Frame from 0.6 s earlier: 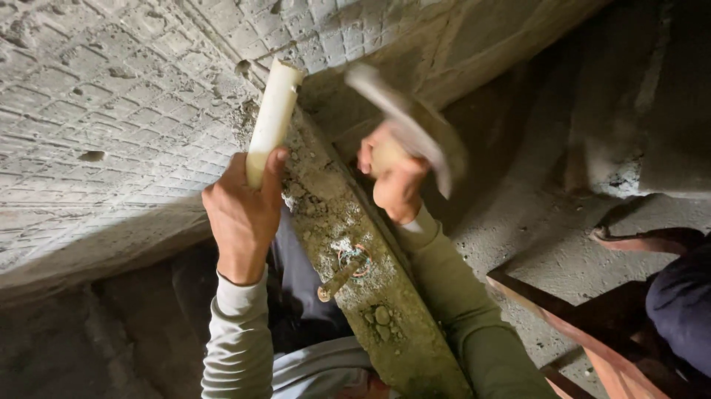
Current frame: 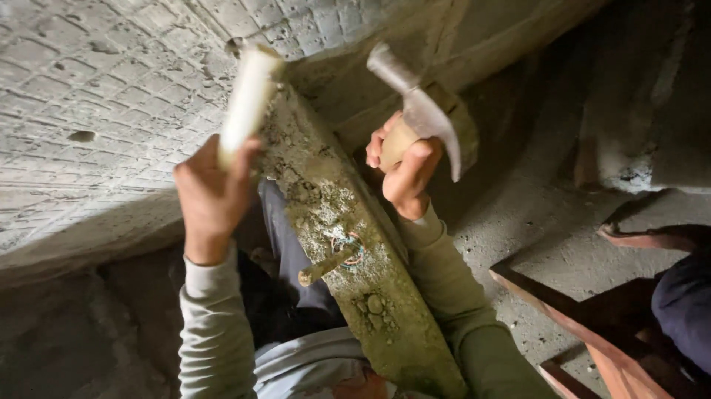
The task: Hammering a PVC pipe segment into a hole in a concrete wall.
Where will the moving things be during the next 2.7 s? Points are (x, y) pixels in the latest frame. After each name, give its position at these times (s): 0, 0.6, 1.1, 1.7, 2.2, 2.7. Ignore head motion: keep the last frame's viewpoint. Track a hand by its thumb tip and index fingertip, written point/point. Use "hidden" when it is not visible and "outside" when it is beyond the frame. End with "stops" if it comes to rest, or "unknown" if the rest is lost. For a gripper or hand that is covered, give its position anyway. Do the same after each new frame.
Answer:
white PVC pipe segment: (248, 105) (249, 99) (267, 110) (271, 97) (268, 128) (281, 113)
claw hammer: (418, 117) (389, 114) (397, 123) (383, 103) (399, 133) (372, 116)
left hand: (272, 140)/(253, 160) (264, 134)/(256, 159) (278, 138)/(263, 155) (286, 126)/(280, 151) (276, 160)/(255, 172) (296, 149)/(268, 161)
right hand: (422, 142)/(380, 137) (392, 133)/(357, 135) (409, 145)/(367, 132) (368, 111)/(349, 146) (399, 154)/(372, 144) (370, 135)/(362, 146)

